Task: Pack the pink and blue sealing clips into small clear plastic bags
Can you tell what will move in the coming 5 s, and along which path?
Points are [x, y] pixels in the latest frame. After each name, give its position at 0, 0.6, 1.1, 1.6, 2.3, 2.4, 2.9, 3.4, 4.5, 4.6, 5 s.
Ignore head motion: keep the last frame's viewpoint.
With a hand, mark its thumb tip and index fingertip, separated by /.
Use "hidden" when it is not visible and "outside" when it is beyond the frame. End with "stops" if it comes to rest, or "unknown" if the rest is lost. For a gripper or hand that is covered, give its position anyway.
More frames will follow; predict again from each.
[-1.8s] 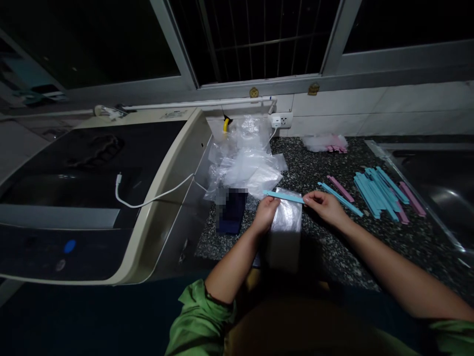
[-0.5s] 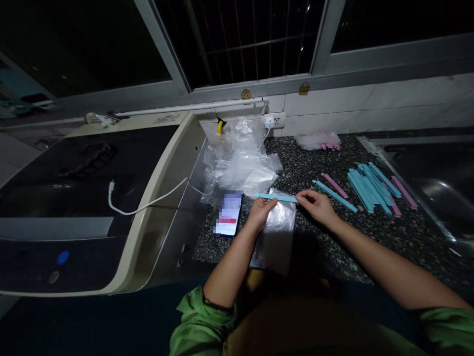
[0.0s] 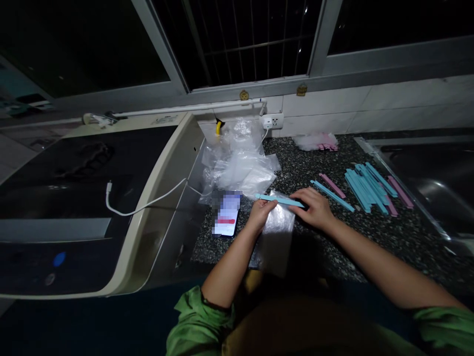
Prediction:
blue sealing clip: [282, 201] [283, 196] [282, 197] [283, 199] [285, 200] [285, 200] [285, 200] [285, 198] [293, 194] [295, 193] [298, 194]
left hand: [281, 200]/[278, 203] [274, 202]/[273, 201] [262, 189]/[268, 197] [269, 191]/[271, 202] [269, 191]/[273, 201] [269, 192]/[272, 201] [268, 192]/[272, 201] stops
right hand: [290, 203]/[290, 198] [295, 203]/[292, 200] [297, 202]/[290, 197] [297, 203]/[292, 200] [298, 202]/[292, 201] [298, 203]/[292, 201] [298, 202]/[293, 200] [298, 201]/[293, 199] [303, 197]/[299, 193] [304, 196]/[300, 193] [306, 193]/[303, 190]

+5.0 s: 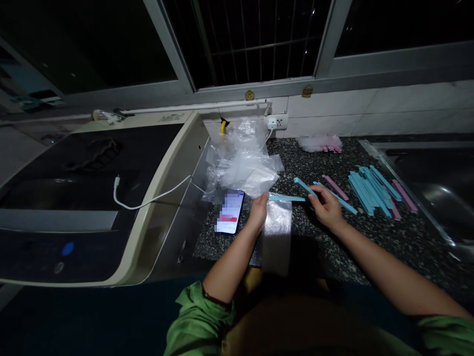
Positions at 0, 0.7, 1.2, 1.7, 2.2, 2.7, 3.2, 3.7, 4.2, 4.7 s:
blue sealing clip: [301, 195] [305, 197] [311, 195] [312, 193] [312, 191] [310, 188] [308, 188] [304, 189] stops
small clear plastic bag: [277, 233] [276, 233] [277, 233] [276, 232] [275, 230] [273, 229] [270, 226] stops
left hand: [269, 189]/[273, 199] [267, 189]/[271, 199] [267, 188]/[270, 199] [264, 187]/[269, 198] [261, 186]/[266, 197] [258, 185]/[264, 194] [253, 185]/[261, 192] [250, 185]/[256, 195] stops
right hand: [309, 194]/[306, 190] [315, 190]/[313, 185] [319, 187]/[317, 182] [324, 185]/[322, 181] [324, 185]/[322, 180] [324, 184]/[322, 180] [321, 186]/[320, 181] [315, 188]/[314, 185] [316, 188]/[316, 184] [312, 190]/[312, 186]

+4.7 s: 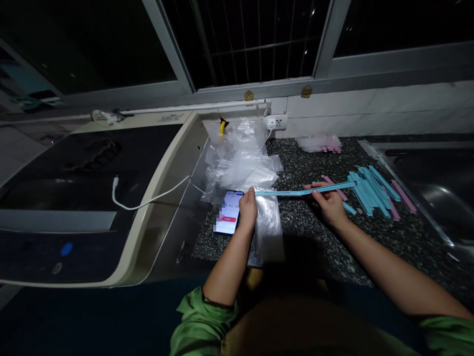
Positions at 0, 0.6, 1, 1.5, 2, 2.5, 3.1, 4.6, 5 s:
blue sealing clip: [304, 192] [304, 199] [305, 198] [312, 191] [302, 198] [302, 199] [301, 200] [296, 200] [293, 193]
small clear plastic bag: [270, 225] [270, 226] [271, 226] [279, 228] stops
left hand: [252, 186]/[258, 195] [254, 187]/[259, 197] [264, 191]/[264, 196] [278, 201]/[273, 195] [279, 200]/[277, 198] [280, 200]/[276, 197] [277, 198]/[273, 202] stops
right hand: [311, 190]/[311, 186] [298, 200]/[298, 198] [300, 198]/[300, 198] [307, 192]/[308, 191] [300, 199]/[300, 199] [299, 200]/[299, 200] [300, 202]/[299, 201] [302, 202]/[303, 198] [302, 203]/[299, 198]

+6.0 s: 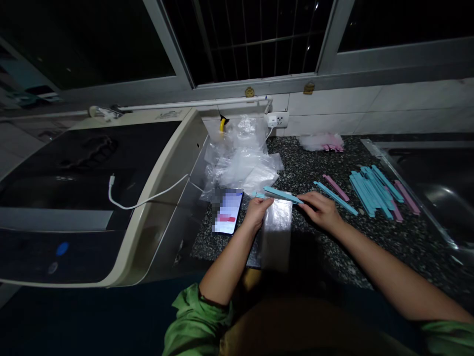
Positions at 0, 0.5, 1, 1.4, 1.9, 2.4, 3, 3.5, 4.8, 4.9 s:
blue sealing clip: [282, 195] [280, 197] [279, 198] [278, 198] [278, 197] [283, 199] [289, 199] [291, 200] [295, 196] [296, 194]
small clear plastic bag: [277, 230] [277, 230] [278, 231] [278, 231] [280, 232] [282, 233] [291, 235] [293, 234] [288, 228] [288, 226]
left hand: [276, 199]/[273, 204] [276, 199]/[272, 205] [278, 199]/[273, 205] [278, 200]/[273, 205] [276, 196]/[271, 206] [269, 193]/[267, 204] [278, 196]/[274, 198] [277, 197]/[275, 202] [287, 203]/[278, 213] [287, 204]/[280, 214]
right hand: [300, 204]/[295, 198] [298, 204]/[292, 200] [297, 205]/[290, 201] [297, 206]/[289, 201] [298, 205]/[290, 200] [298, 205]/[294, 197] [298, 204]/[300, 205] [300, 203]/[302, 204] [302, 199]/[304, 201] [304, 197]/[305, 199]

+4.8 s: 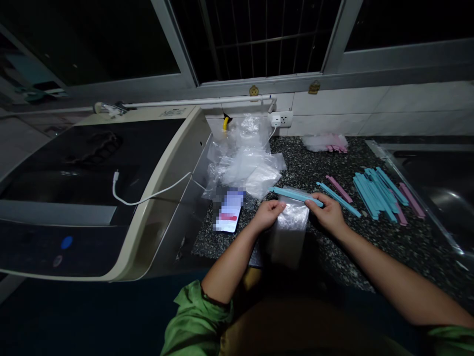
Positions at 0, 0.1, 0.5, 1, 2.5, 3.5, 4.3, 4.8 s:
blue sealing clip: [298, 196] [298, 194] [303, 190] [308, 184] [282, 195] [270, 185] [283, 195] [289, 189]
small clear plastic bag: [290, 228] [289, 226] [292, 221] [295, 213] [290, 228] [285, 212] [294, 228] [291, 223]
left hand: [289, 203]/[280, 213] [290, 204]/[282, 213] [290, 205]/[280, 215] [290, 205]/[279, 216] [279, 196]/[274, 198] [265, 188]/[263, 191] [281, 197]/[275, 200] [294, 208]/[291, 204]
right hand: [305, 199]/[306, 201] [306, 198]/[307, 200] [311, 195]/[311, 197] [317, 190]/[316, 191] [296, 205]/[297, 208] [292, 213]/[299, 219] [304, 200]/[303, 188] [308, 195]/[306, 190]

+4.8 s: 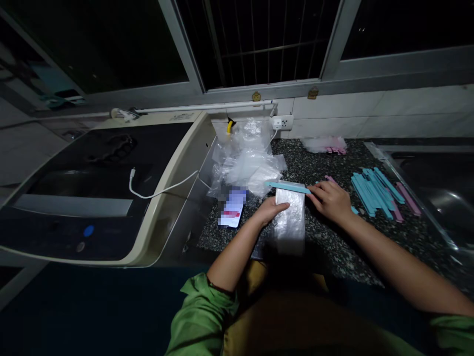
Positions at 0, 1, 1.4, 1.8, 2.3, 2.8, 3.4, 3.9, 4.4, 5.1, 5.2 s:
blue sealing clip: [289, 187] [344, 138] [340, 140] stops
small clear plastic bag: [290, 219] [322, 138] [319, 142] stops
small clear zip bag: hidden hidden hidden [263, 178] [258, 179] [269, 176] [301, 208] [301, 223] [295, 216] stops
left hand: [293, 204]/[290, 202] [309, 140]/[301, 135] [306, 148]/[296, 141] [264, 149]/[265, 151] [243, 165]/[244, 166] [265, 165]/[264, 165] [302, 181]/[297, 188] [293, 197]/[292, 197] [285, 194]/[281, 194] [285, 194]/[283, 195] [286, 195]/[283, 198]
right hand: [307, 193]/[305, 189] [345, 146]/[349, 150] [340, 148]/[345, 153] [315, 149]/[313, 151] [266, 165]/[270, 166] [277, 159]/[278, 163] [304, 184]/[300, 186] [297, 197]/[297, 200] [298, 195]/[298, 196] stops

